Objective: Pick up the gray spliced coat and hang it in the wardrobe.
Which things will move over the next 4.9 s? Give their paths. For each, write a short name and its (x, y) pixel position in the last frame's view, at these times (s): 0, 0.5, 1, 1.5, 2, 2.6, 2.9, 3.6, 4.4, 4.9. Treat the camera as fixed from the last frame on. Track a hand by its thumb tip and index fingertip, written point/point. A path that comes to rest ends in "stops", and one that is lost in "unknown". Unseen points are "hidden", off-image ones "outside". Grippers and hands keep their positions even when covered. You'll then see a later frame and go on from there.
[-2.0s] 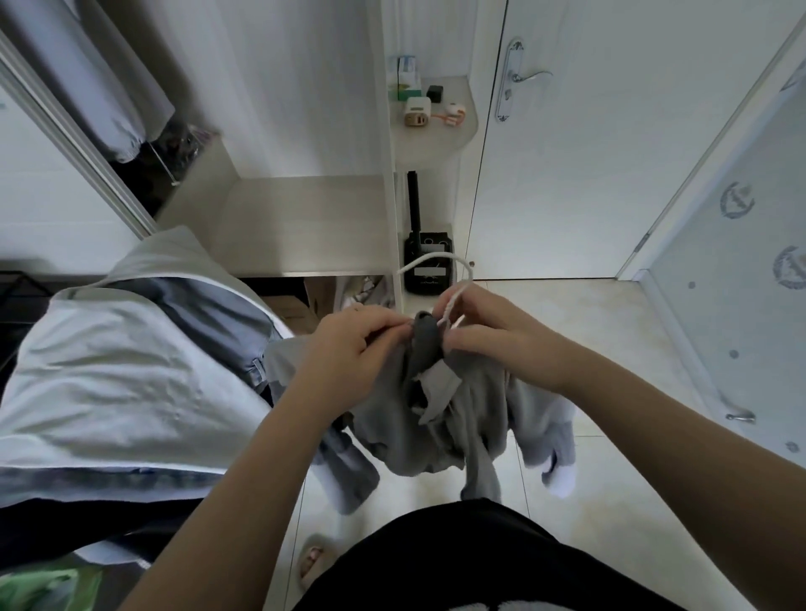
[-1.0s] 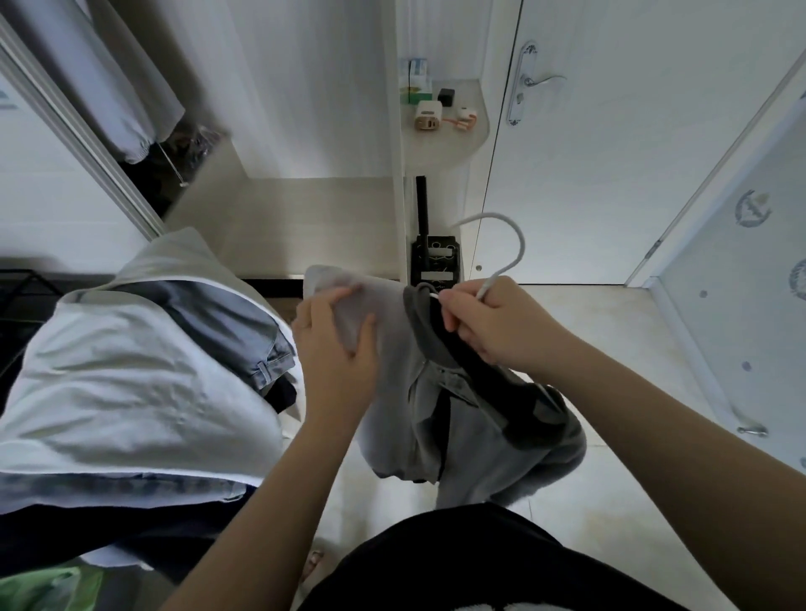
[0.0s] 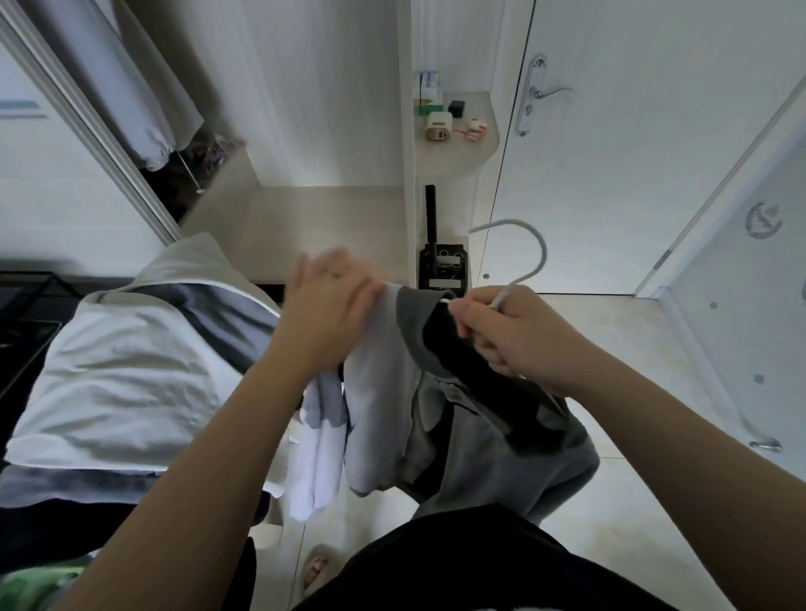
gray spliced coat: (435, 416) (434, 395) (420, 390) (419, 400) (428, 356) (448, 373) (438, 376) (417, 355) (428, 368) (421, 372)
white wire hanger: (485, 312) (423, 266) (389, 243) (395, 253) (418, 230) (461, 210) (454, 208) (412, 208) (474, 203) (524, 210)
left hand: (372, 281)/(380, 273) (335, 275)/(345, 282) (315, 277)/(329, 269) (317, 288)/(329, 284) (336, 270)/(348, 267) (353, 232)/(367, 231) (364, 223)/(377, 218) (346, 221)/(360, 215) (344, 242)/(338, 225) (292, 262)/(288, 250)
right hand: (451, 301)/(470, 336) (531, 360)/(540, 376) (543, 299)/(551, 330) (550, 291)/(547, 318) (529, 259)/(520, 241) (523, 241)/(513, 258) (508, 243)/(504, 268) (530, 245)/(533, 269) (498, 219)/(490, 232) (535, 232)/(529, 252)

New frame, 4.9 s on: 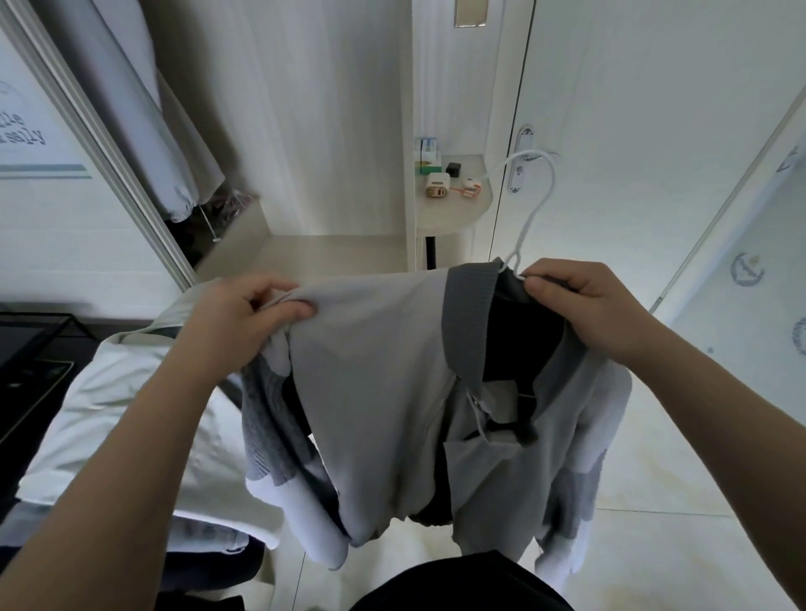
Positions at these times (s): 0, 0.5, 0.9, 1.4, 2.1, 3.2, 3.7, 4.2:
gray spliced coat: (422, 409) (418, 414) (444, 418) (417, 391) (412, 386) (409, 382) (422, 396) (416, 353)
white wire hanger: (511, 265) (483, 293) (451, 282) (401, 242) (369, 215) (386, 211) (398, 239) (405, 209)
left hand: (307, 308)/(304, 298) (306, 282)/(312, 293) (378, 304)/(371, 300) (337, 271)/(347, 257) (314, 254)/(324, 277) (326, 240)/(329, 256) (336, 262)/(337, 289) (332, 229)/(346, 246)
right hand: (522, 283)/(517, 301) (497, 307)/(501, 328) (464, 296)/(458, 312) (542, 303)/(536, 308) (499, 317)/(496, 296) (507, 261)/(499, 256) (504, 267)/(506, 282) (461, 206)/(440, 244)

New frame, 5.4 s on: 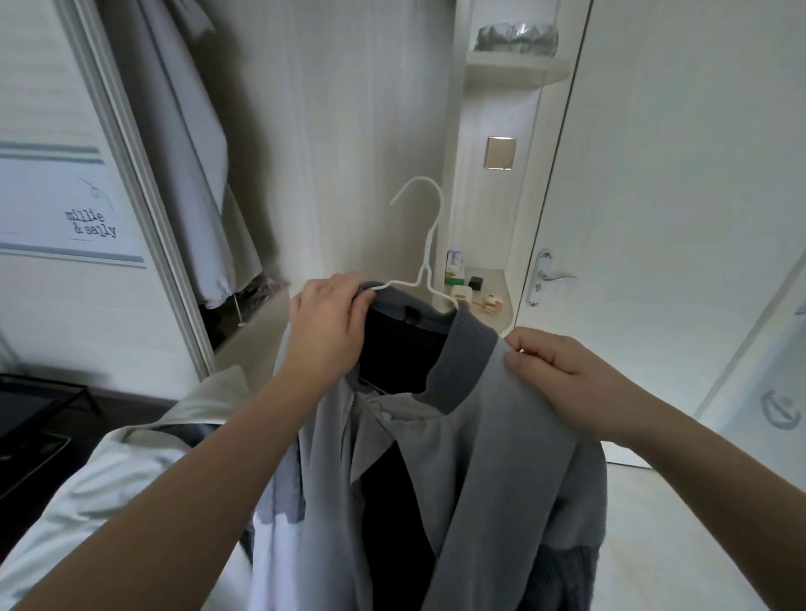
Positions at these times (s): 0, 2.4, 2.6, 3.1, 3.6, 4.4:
gray spliced coat: (428, 466) (264, 54) (248, 64) (216, 68) (190, 78) (202, 69)
white wire hanger: (424, 280) outside outside outside outside outside
left hand: (363, 289)/(369, 294) (242, 15)/(234, 10) (224, 23)/(218, 19) (184, 21)/(178, 12) (155, 45)/(148, 28) (145, 60)/(114, 7)
right hand: (501, 349)/(519, 377) outside outside outside outside (120, 4)/outside

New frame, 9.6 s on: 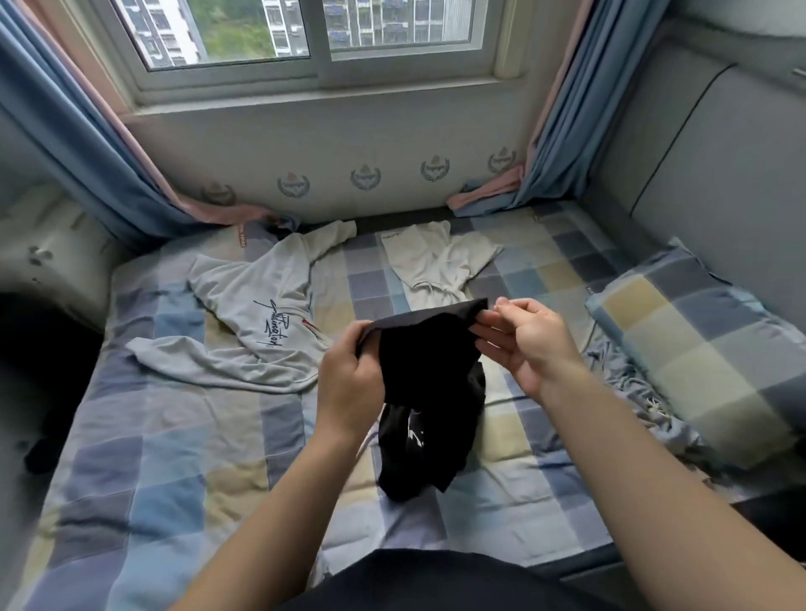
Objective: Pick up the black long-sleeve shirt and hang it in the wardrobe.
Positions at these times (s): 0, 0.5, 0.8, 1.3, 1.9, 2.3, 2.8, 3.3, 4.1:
black long-sleeve shirt: (428, 391) (380, 436) (375, 421) (414, 440) (399, 436) (376, 458) (411, 459) (429, 425) (426, 460)
left hand: (373, 335)/(391, 334) (395, 347)/(396, 362) (331, 309)/(333, 335) (361, 349)/(346, 331) (355, 351)/(377, 355) (349, 343)/(369, 353) (404, 390)/(393, 403) (400, 378)/(395, 406) (390, 388)/(374, 366)
right hand: (497, 300)/(499, 306) (402, 393)/(396, 397) (433, 413)/(434, 428) (447, 377)/(432, 368) (450, 355)/(445, 341) (416, 413)/(409, 403) (430, 334)/(416, 353) (449, 306)/(428, 305) (428, 354)/(424, 374)

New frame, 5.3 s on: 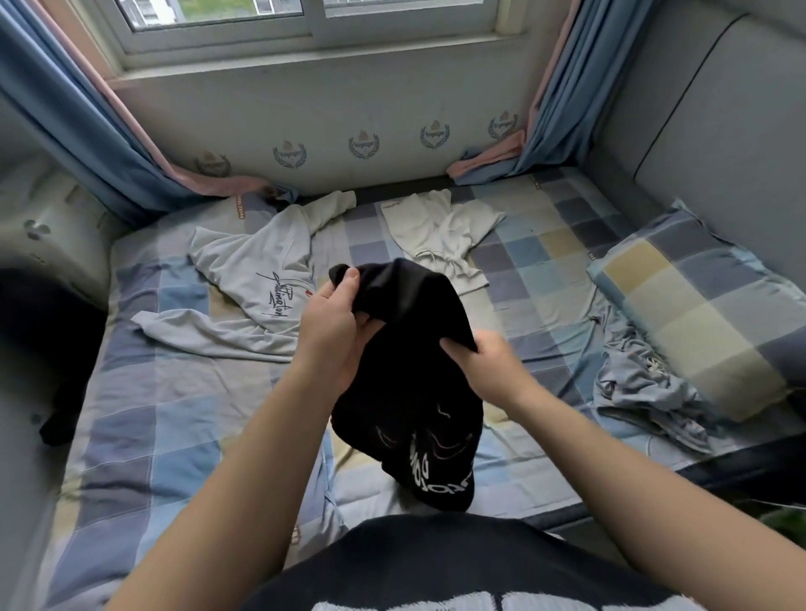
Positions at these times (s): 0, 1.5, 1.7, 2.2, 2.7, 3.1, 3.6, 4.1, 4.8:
black long-sleeve shirt: (409, 378) (456, 409) (463, 392) (417, 414) (391, 387) (426, 392) (609, 472) outside hidden
left hand: (357, 272)/(379, 275) (470, 389)/(460, 349) (435, 368)/(445, 356) (426, 314)/(432, 329) (350, 262)/(364, 274) (388, 288)/(387, 295) (513, 394)/(548, 394) outside unknown
right hand: (435, 334)/(458, 364) (479, 302)/(471, 323) (486, 296)/(468, 314) (423, 379)/(429, 342) (463, 331)/(468, 332) (530, 307)/(512, 308) (779, 430)/(771, 409) unknown

